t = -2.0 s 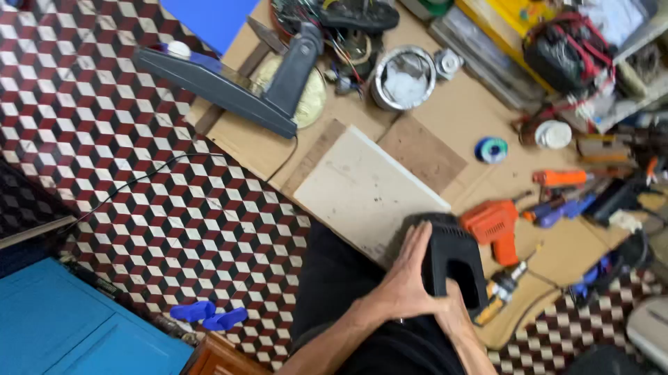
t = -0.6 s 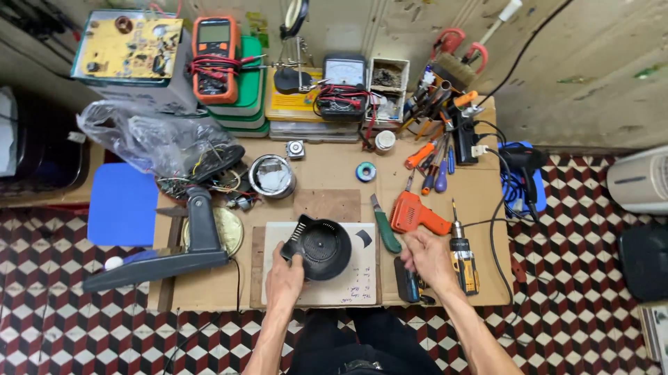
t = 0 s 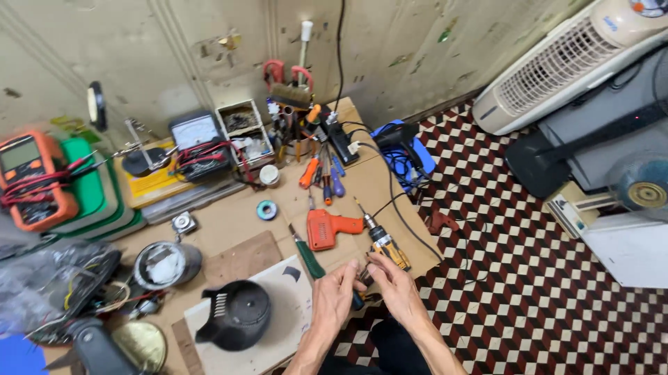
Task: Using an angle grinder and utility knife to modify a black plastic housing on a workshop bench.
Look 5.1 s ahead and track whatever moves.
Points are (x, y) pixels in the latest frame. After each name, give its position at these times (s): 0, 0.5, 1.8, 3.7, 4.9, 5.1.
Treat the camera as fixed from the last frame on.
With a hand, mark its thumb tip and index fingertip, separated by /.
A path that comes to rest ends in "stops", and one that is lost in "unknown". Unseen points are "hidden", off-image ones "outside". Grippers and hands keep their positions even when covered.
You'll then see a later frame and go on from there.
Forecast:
red and black angle grinder: hidden (435, 123) (435, 123) hidden (305, 284) (282, 280)
left hand: (351, 261)/(356, 262) (460, 198)/(446, 175) (471, 131)/(443, 128) unknown
right hand: (372, 269)/(372, 255) (488, 212)/(486, 210) (475, 148)/(471, 138) unknown

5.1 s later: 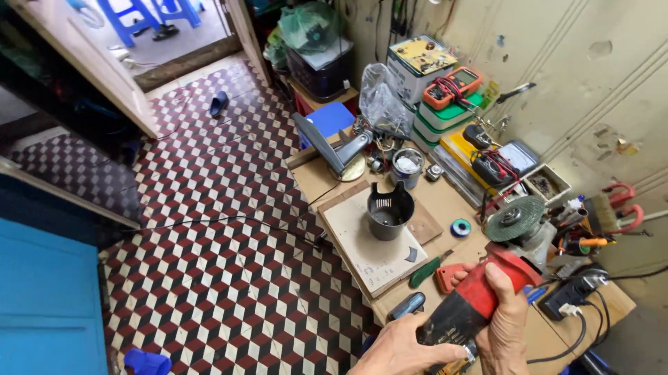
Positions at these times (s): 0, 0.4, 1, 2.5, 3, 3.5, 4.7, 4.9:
black plastic housing: (389, 211) (389, 211) (389, 211) (405, 170) (426, 162) (384, 175) (379, 209) (377, 210)
red and black angle grinder: (488, 289) (484, 264) (517, 304) (459, 286) (463, 291) (451, 242) (412, 191) (414, 192)
left hand: (459, 357)/(439, 339) (432, 296)/(427, 301) (348, 183)/(352, 214) (364, 150)/(359, 152) (427, 153)/(422, 149) (368, 170)/(370, 151) (375, 168)/(385, 198) (377, 172)/(383, 198)
right hand: (493, 269)/(478, 262) (492, 255)/(498, 256) (517, 310)/(523, 314) (452, 323)/(452, 327) (453, 332)/(455, 336) (443, 275)/(445, 282) (422, 203)/(417, 214) (422, 209)/(413, 218)

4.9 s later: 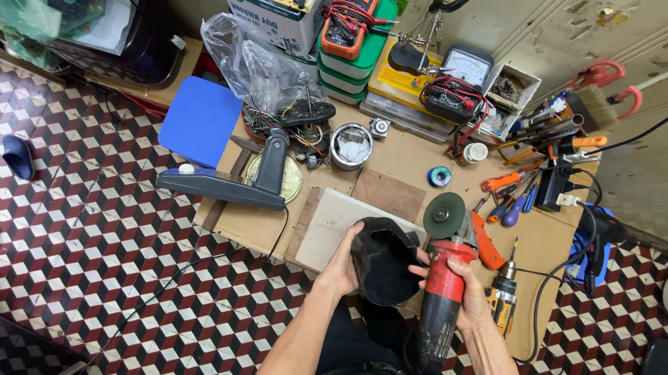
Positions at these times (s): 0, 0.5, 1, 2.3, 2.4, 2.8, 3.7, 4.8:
black plastic housing: (386, 260) (377, 244) (380, 234) (391, 238) stops
red and black angle grinder: (447, 273) (438, 276) (485, 327) (439, 331) stops
left hand: (360, 222)/(382, 236) (361, 215)/(348, 215) (370, 219)/(347, 204) (389, 227)/(356, 200) stops
right hand: (452, 259)/(433, 247) (445, 258)/(425, 249) (479, 321)/(463, 307) (428, 323)/(419, 327) (427, 321)/(418, 327) (426, 322)/(417, 325) (424, 323)/(415, 326) (429, 323)/(420, 328)

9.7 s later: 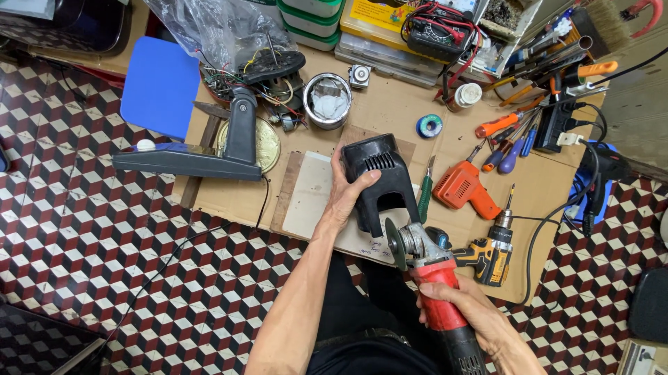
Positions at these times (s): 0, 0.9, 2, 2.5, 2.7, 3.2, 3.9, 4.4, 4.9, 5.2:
red and black angle grinder: (439, 291) (433, 278) (439, 297) (431, 285) (431, 285) (440, 290) (431, 277) (430, 281) (442, 297) (444, 295)
right hand: (424, 285)/(416, 284) (418, 274)/(413, 276) (426, 294)/(420, 294) (417, 279)/(412, 282) (417, 280)/(412, 282) (426, 285)/(421, 287) (417, 272)/(411, 276) (416, 277)/(411, 281) (428, 295)/(423, 295) (430, 292)/(424, 293)

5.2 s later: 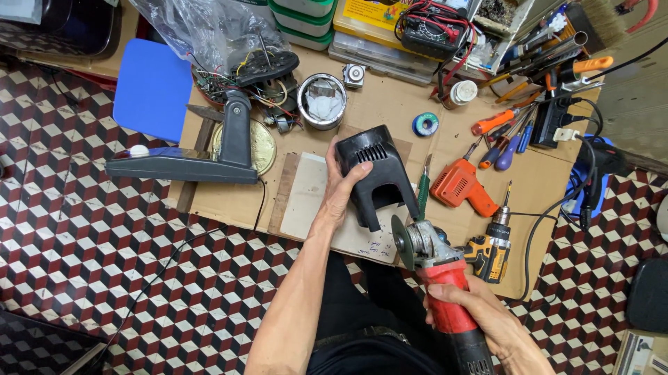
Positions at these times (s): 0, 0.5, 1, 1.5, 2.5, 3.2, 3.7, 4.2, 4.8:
black plastic housing: (376, 175) (378, 178) (379, 179) (380, 181) (377, 177) (375, 177) (377, 176) (375, 175) (342, 192)
red and black angle grinder: (448, 291) (434, 273) (432, 270) (432, 274) (433, 286) (433, 281) (433, 282) (437, 309) (479, 307)
left hand: (367, 167)/(336, 139) (375, 172)/(339, 139) (377, 173)/(340, 140) (378, 175)/(342, 139) (374, 171)/(338, 138) (373, 172)/(336, 136) (374, 171)/(337, 137) (369, 169)/(334, 136) (330, 190)/(296, 179)
right hand: (434, 287)/(428, 289) (419, 269)/(416, 274) (417, 266)/(412, 271) (417, 269)/(412, 272) (419, 283)/(415, 284) (417, 277)/(413, 280) (417, 280)/(413, 281) (423, 305)/(422, 306) (466, 299)/(457, 298)

